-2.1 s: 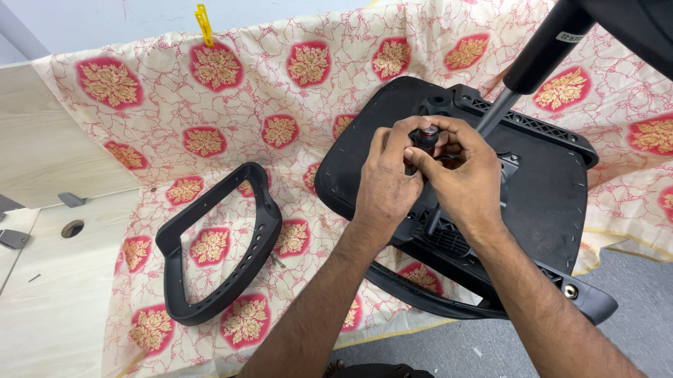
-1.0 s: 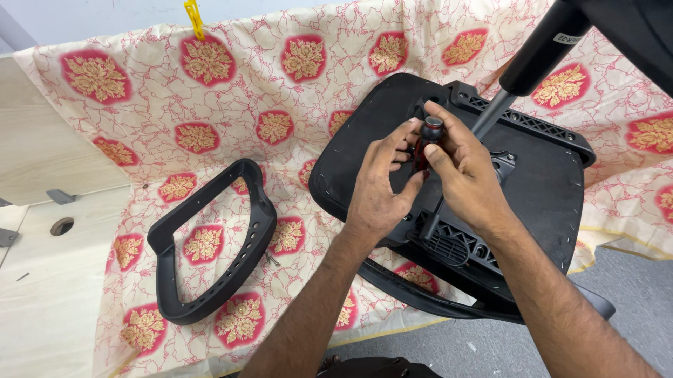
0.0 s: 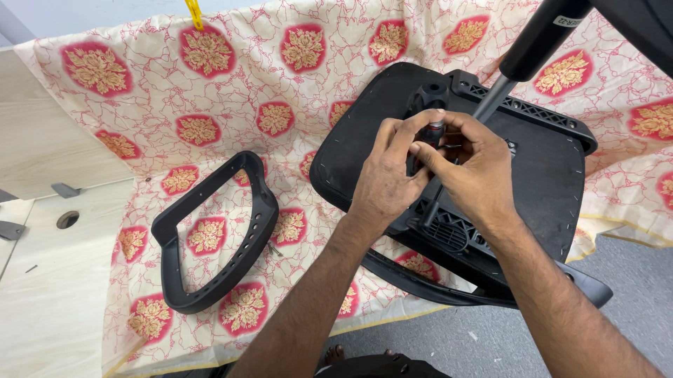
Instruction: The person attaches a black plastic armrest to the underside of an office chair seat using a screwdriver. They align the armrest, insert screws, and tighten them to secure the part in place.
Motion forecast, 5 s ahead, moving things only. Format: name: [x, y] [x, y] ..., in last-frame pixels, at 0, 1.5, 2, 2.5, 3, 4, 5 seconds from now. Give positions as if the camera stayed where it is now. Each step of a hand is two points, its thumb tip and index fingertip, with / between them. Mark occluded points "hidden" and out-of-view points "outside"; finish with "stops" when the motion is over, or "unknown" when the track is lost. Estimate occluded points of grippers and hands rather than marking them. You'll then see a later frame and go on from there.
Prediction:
red and black screwdriver: [430, 133] [436, 177] [438, 182] [420, 186] [410, 188] stops
black plastic loop armrest: [475, 269] [458, 264] [455, 261] [455, 259] [456, 259] [458, 260] [463, 262]
left hand: [435, 165]/[436, 111] [421, 232]/[419, 228] [422, 231]/[411, 224] [419, 239]/[415, 226] [397, 219]/[414, 222] [399, 216]/[416, 222] [400, 218]/[413, 227]
right hand: [418, 148]/[428, 121] [419, 186]/[422, 173] [415, 196]/[420, 181] [411, 205]/[410, 193] [410, 209]/[415, 203] [414, 208]/[410, 201] [410, 206]/[410, 198]

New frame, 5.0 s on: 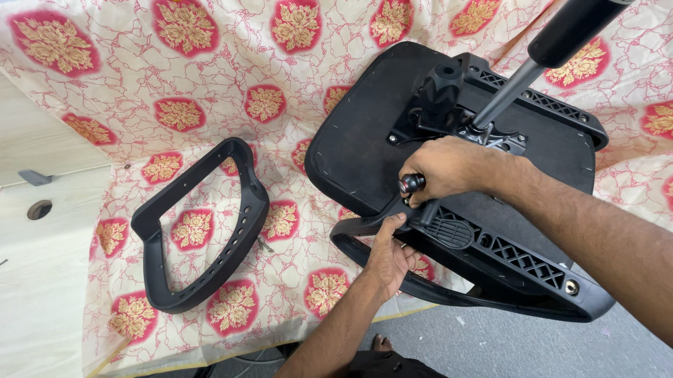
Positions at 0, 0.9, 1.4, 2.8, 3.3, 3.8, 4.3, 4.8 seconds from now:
red and black screwdriver: [411, 184] [403, 191] [445, 148] [506, 239] [413, 232] [329, 237] [277, 245] [267, 237]
black plastic loop armrest: [468, 262] [469, 261] [465, 259] [454, 255] [469, 252] stops
metal screw: hidden hidden hidden [471, 228] [373, 234] [302, 249] [257, 250] hidden
left hand: [403, 216]/[414, 222] [403, 217]/[418, 222] [400, 212]/[414, 223] [386, 213]/[396, 227] [353, 225]/[362, 221] [300, 254]/[303, 250] [259, 252]/[265, 254] [264, 240]/[266, 239]
right hand: [415, 205]/[415, 195] [418, 209]/[414, 193] [432, 166]/[421, 164] [473, 239]/[473, 221] [385, 243]/[388, 235] [305, 249]/[313, 241] [260, 258]/[258, 249] [255, 251]/[254, 242]

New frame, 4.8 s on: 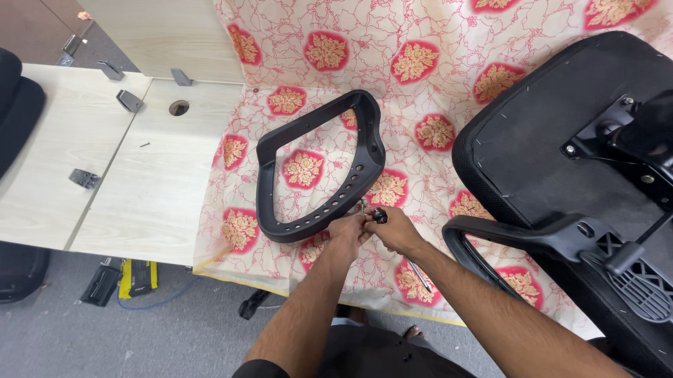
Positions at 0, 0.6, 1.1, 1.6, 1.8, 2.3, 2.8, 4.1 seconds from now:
red and black screwdriver: [381, 216] [389, 213] [413, 214] [448, 214] [518, 218] outside outside [664, 221]
black plastic loop armrest: [584, 305] [584, 305] [584, 305] [584, 305] [584, 305] [584, 305] [576, 289] [564, 304]
black office chair with wheeled base: [631, 168] [631, 168] [631, 168] [631, 168] [631, 168] [631, 168] [631, 168] [652, 182]
left hand: [365, 215]/[367, 214] [362, 218]/[365, 219] [417, 234]/[415, 239] [458, 239]/[462, 250] [530, 253]/[539, 250] outside outside/[627, 329] outside/[634, 296]
right hand: [367, 226]/[364, 216] [382, 214]/[382, 198] [416, 217]/[425, 201] [514, 262]/[510, 239] [583, 275]/[566, 240] outside outside outside

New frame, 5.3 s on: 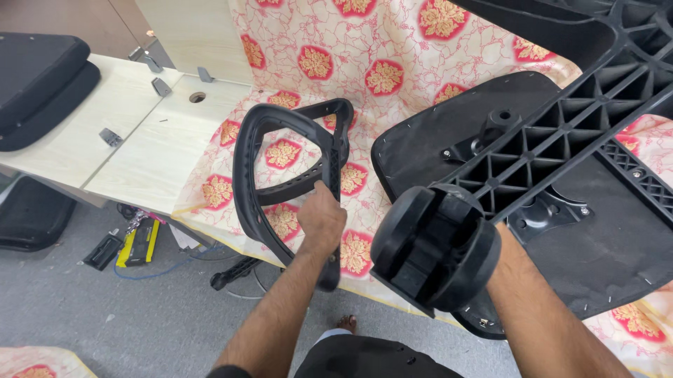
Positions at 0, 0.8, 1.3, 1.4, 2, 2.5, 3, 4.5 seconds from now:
red and black screwdriver: hidden hidden hidden hidden [470, 212] [464, 253] [431, 257] [451, 241]
black plastic loop armrest: [289, 189] [276, 176] [282, 172] stops
black office chair with wheeled base: [515, 194] [495, 188] [503, 194] [500, 190] [507, 202] [502, 201] [515, 204] [520, 206]
left hand: [334, 201]/[325, 192] [304, 196]/[302, 187] [372, 230]/[365, 214] [379, 237]/[370, 221] [423, 273]/[409, 244] [468, 285]/[458, 274] [442, 269]/[427, 277] [453, 261]/[438, 255]
right hand: [464, 185]/[456, 195] [437, 153]/[426, 152] [444, 151]/[431, 146] [452, 157]/[440, 153] [456, 205]/[446, 210] [469, 261]/[453, 269] [591, 274]/[614, 260] [644, 271]/[663, 265]

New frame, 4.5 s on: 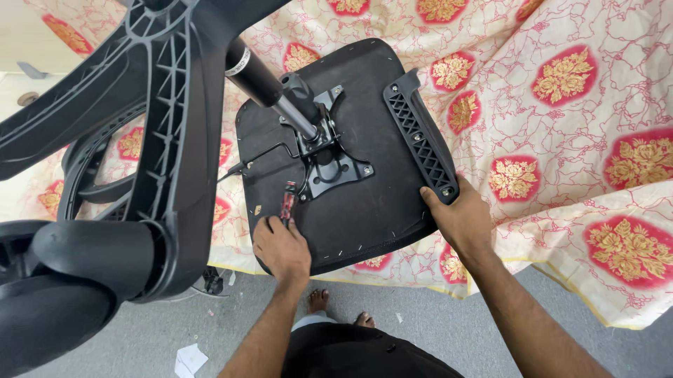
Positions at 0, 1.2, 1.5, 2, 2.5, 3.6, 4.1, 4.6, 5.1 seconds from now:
red and black screwdriver: [288, 203] [479, 116] [476, 125] [476, 125] [472, 133] [484, 125] [474, 130] [470, 129] [465, 125]
black office chair with wheeled base: [326, 155] [356, 142] stops
left hand: [292, 221]/[278, 219] [478, 152]/[473, 147] [483, 159]/[476, 156] [480, 162]/[474, 159] [476, 167]/[469, 165] [481, 152]/[469, 95] [487, 153]/[474, 105] [475, 152]/[462, 93] [472, 148]/[448, 97]
right hand: [424, 191]/[449, 181] [478, 135]/[488, 87] [479, 146]/[484, 100] [477, 150]/[482, 103] [460, 147]/[475, 115] [490, 138]/[488, 106] [467, 148]/[479, 116] [453, 149]/[468, 111] [471, 140]/[463, 103]

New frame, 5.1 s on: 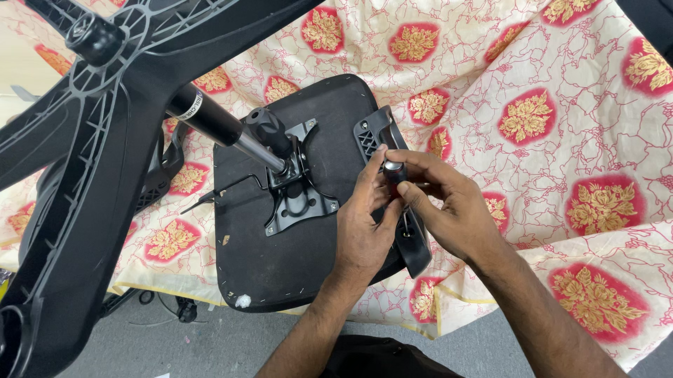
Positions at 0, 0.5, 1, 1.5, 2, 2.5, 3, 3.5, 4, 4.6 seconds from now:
red and black screwdriver: [395, 175] [397, 178] [412, 179] [402, 186] [389, 190] [388, 191] [392, 183] [391, 177] [409, 175] [396, 173]
left hand: [405, 197]/[381, 147] [411, 197]/[390, 174] [412, 207]/[398, 160] [416, 206]/[403, 163] [418, 202]/[392, 194] [417, 202]/[388, 194] [406, 196]/[398, 151] [418, 188]/[401, 173] [417, 192]/[408, 170] [406, 189]/[400, 157]
right hand: [399, 191]/[392, 154] [400, 196]/[395, 159] [400, 194]/[414, 167] [420, 197]/[406, 174] [396, 240]/[406, 224] [398, 229]/[408, 223] [401, 230]/[398, 223] [396, 220]/[401, 217] [404, 226]/[401, 223] [407, 223]/[401, 221]

